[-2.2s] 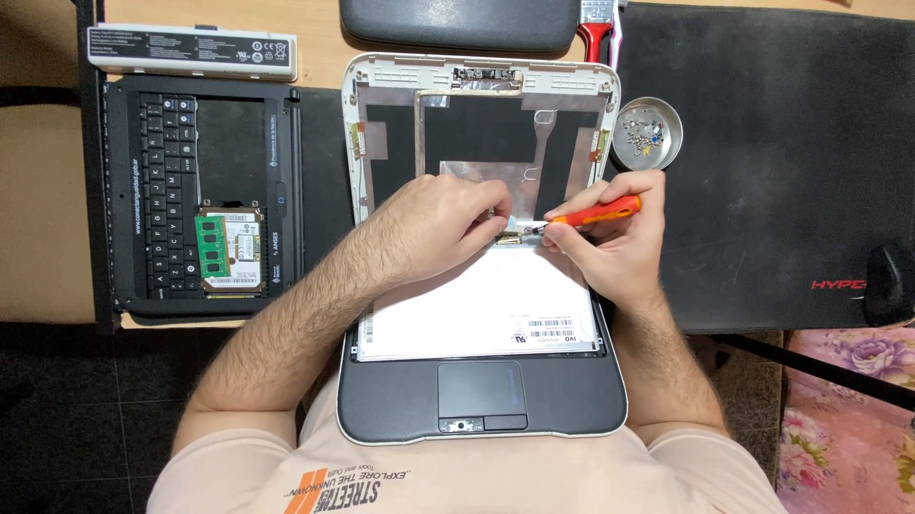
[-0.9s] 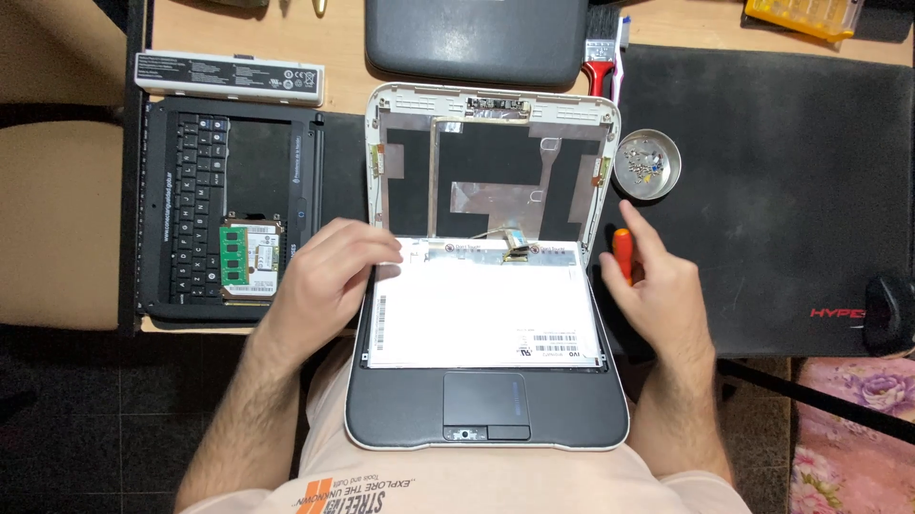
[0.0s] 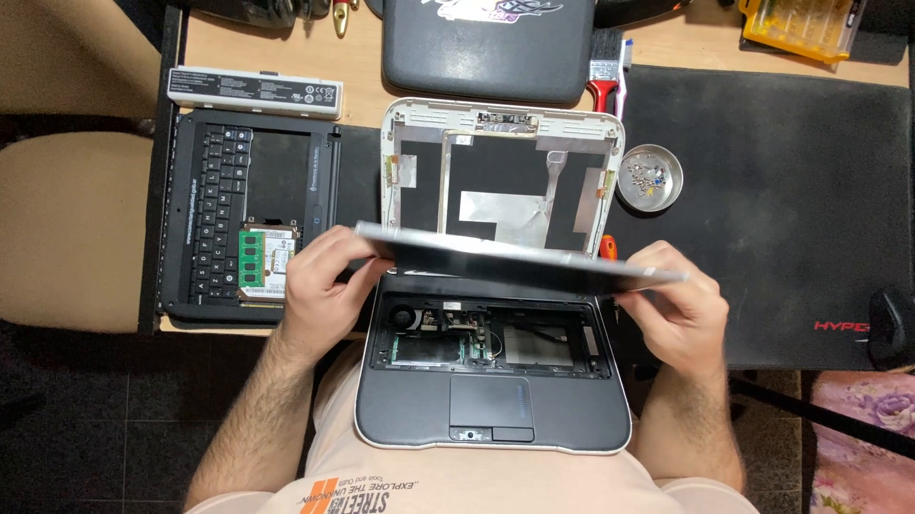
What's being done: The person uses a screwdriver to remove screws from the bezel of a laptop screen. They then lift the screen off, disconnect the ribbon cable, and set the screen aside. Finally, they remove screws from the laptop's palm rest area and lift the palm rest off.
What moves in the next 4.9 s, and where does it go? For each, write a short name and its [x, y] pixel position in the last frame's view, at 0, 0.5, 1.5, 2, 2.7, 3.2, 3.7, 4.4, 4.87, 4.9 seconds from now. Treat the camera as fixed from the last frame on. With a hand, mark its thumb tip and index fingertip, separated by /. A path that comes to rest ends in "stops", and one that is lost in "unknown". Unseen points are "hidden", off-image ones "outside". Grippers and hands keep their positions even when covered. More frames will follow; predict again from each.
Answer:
LCD screen panel: [515, 258] [669, 189] [760, 168] [806, 159] stops
open laptop with white lid: [493, 293] [501, 288] [486, 289] [489, 281] [487, 286] [492, 286] [485, 247] [488, 227] [479, 220] [479, 220]
left hand: [390, 253]/[392, 253] [392, 207]/[384, 180] [393, 212]/[393, 190] [393, 210]/[394, 192] [394, 238]/[397, 203] [391, 291]/[378, 239] [409, 278]/[376, 202] [456, 265]/[401, 186] [485, 252]/[446, 174] [485, 252]/[445, 174]
right hand: [613, 287]/[617, 287] [747, 266]/[744, 239] [733, 249]/[779, 243] [749, 221]/[791, 194] [738, 234]/[765, 217] [605, 307]/[612, 274] [581, 311]/[591, 264] [519, 273]/[564, 211] [479, 268]/[509, 201] [479, 269]/[509, 201]

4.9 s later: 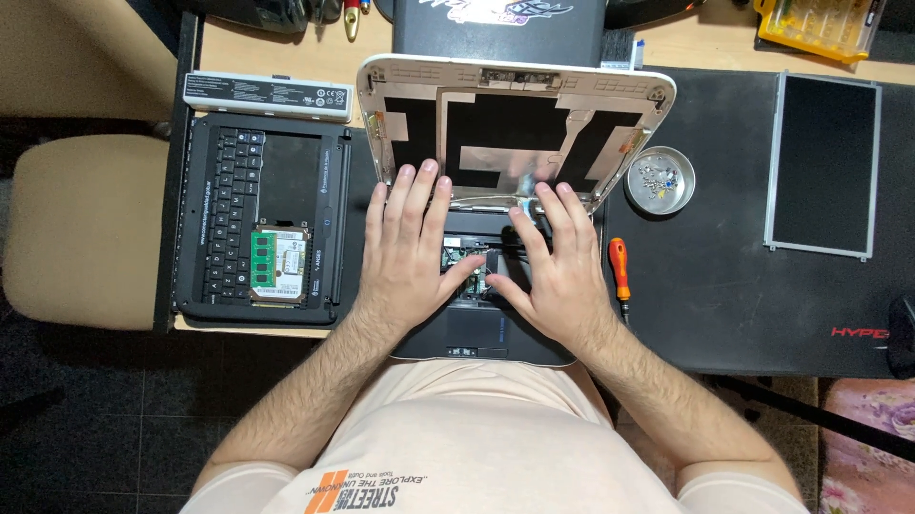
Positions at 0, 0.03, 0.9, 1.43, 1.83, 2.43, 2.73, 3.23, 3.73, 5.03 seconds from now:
orange-handled screwdriver: [620, 276] [620, 276] [620, 276] [618, 262] [661, 220] [660, 226] [658, 225] [651, 220] [632, 207] [633, 210]
left hand: [489, 257]/[450, 180] [489, 257]/[449, 179] [492, 256]/[449, 167] [492, 286]/[487, 241] [480, 287]/[486, 238] [482, 291]/[484, 244] stops
right hand: [483, 274]/[513, 206] [482, 274]/[512, 206] [477, 284]/[505, 196] [610, 266]/[621, 240] [637, 216]/[690, 189] [648, 219]/[675, 205] [636, 217]/[666, 209] [624, 217]/[656, 206] [610, 216]/[631, 197] [602, 220]/[617, 207]

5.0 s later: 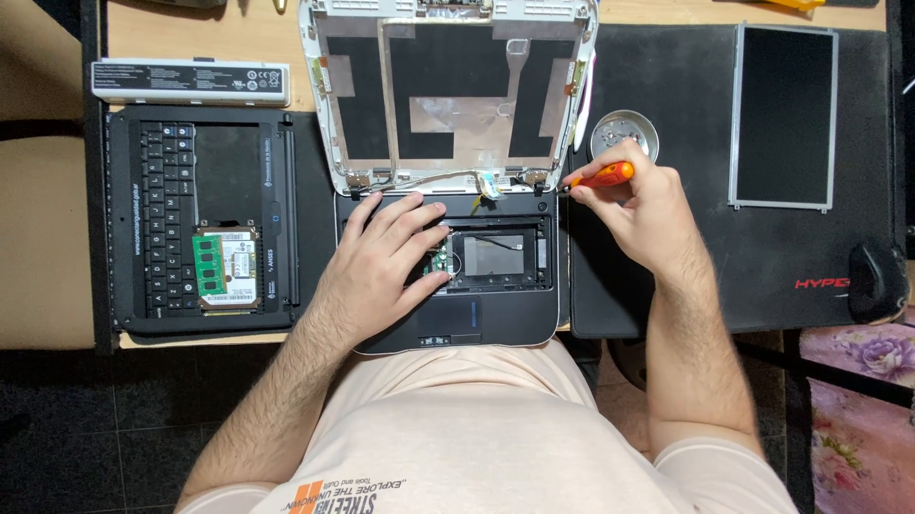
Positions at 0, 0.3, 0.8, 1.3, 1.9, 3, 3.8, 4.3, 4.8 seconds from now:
orange-handled screwdriver: [600, 177] [607, 176] [612, 182] [611, 200] [608, 209] hidden hidden hidden hidden
right hand: [570, 189]/[583, 175] [576, 190]/[587, 173] [586, 188]/[591, 177] [591, 201]/[597, 193] [588, 209]/[595, 202] [596, 203]/[593, 198] [597, 204]/[595, 199] [585, 196]/[588, 199] [582, 204]/[582, 194]

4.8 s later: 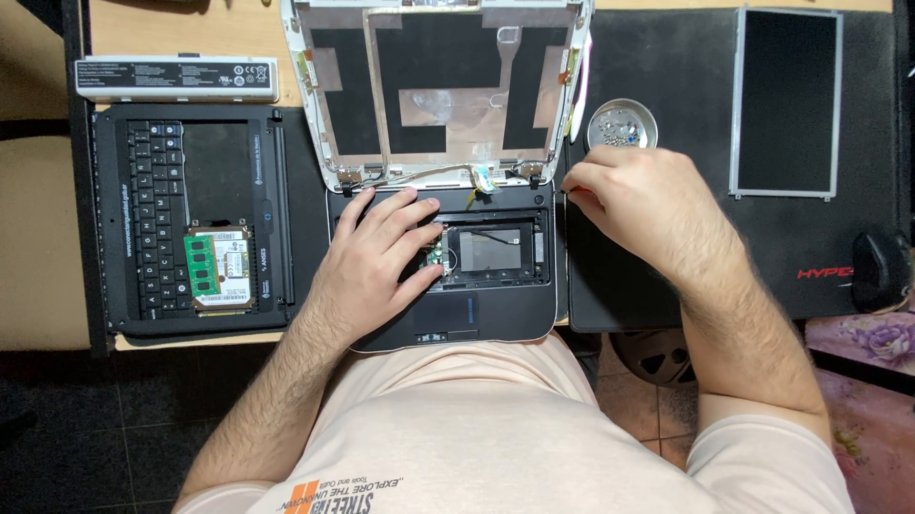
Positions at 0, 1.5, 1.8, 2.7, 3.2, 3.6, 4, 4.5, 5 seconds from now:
orange-handled screwdriver: hidden [579, 219] [588, 225] [592, 264] hidden hidden hidden hidden hidden
open laptop with white lid: [443, 198] [441, 190] [438, 183] [434, 188] [434, 189] [435, 187] [434, 187] [433, 185] [431, 172]
left hand: [442, 266]/[439, 230] [438, 251]/[438, 214] [458, 270]/[457, 229] [508, 329]/[521, 272] [517, 333]/[521, 271] [514, 331]/[520, 273] [513, 333]/[525, 271] [515, 325]/[529, 268] [532, 296]/[532, 235]
right hand: [577, 198]/[577, 188] [564, 211]/[557, 184] [571, 219]/[559, 195] [567, 249]/[560, 248] [566, 249]/[568, 256] [549, 253]/[548, 263] [559, 251]/[561, 247] [556, 246]/[550, 244] [571, 253]/[560, 247]

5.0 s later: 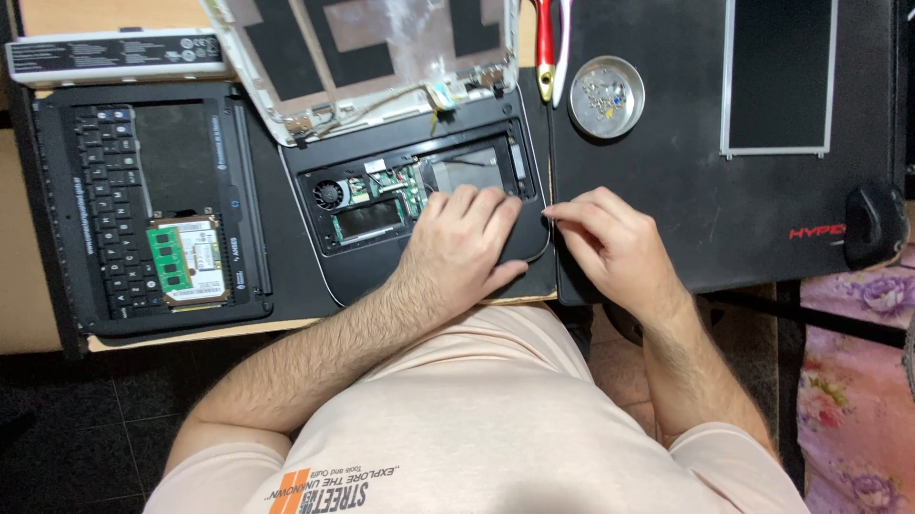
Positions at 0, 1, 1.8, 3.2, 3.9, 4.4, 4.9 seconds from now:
orange-handled screwdriver: hidden hidden hidden [456, 251] [413, 318] [411, 345] [408, 350]
open laptop with white lid: [405, 138] [403, 133] [402, 134] [391, 138] [390, 136] stops
left hand: [520, 267]/[517, 201] [513, 263]/[514, 200] [512, 262]/[515, 201] [383, 300]/[331, 248] [378, 301]/[334, 241] [380, 303]/[334, 232] [377, 303]/[324, 230]
right hand: [560, 219]/[548, 214] [565, 260]/[557, 259] [562, 249]/[557, 254] [430, 271]/[443, 242] [387, 318]/[400, 315] [385, 345]/[393, 350] [381, 355]/[382, 341]

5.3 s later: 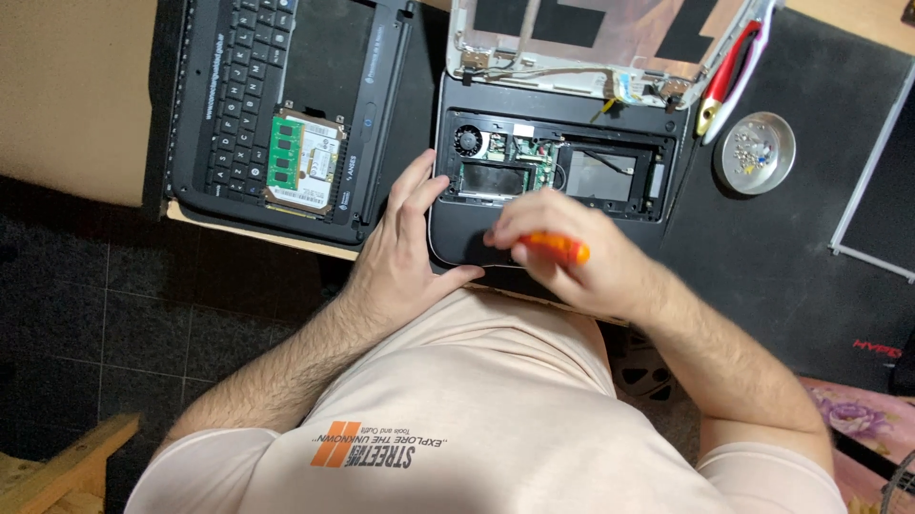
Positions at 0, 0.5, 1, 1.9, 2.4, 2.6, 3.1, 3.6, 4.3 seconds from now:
orange-handled screwdriver: [543, 246] [462, 152] [453, 141] [472, 87] [605, 235] [598, 224] [587, 245] [513, 72] [590, 254]
open laptop with white lid: [565, 107] [556, 109] [560, 106] [573, 106] [569, 107] [567, 109] [578, 128] [568, 135] [577, 130]
left hand: [480, 270]/[449, 179] [472, 264]/[433, 211] [470, 260]/[432, 212] [478, 269]/[429, 219] [477, 274]/[427, 230] [475, 270]/[430, 235] [474, 274]/[433, 235] [475, 281]/[432, 215] [475, 286]/[431, 212]
right hand: [511, 249]/[494, 240] [444, 171]/[450, 141] [444, 162]/[438, 135] [459, 113]/[461, 101] [570, 291]/[598, 213] [574, 274]/[598, 223] [570, 293]/[591, 243] [478, 103]/[485, 91] [570, 311]/[602, 259]

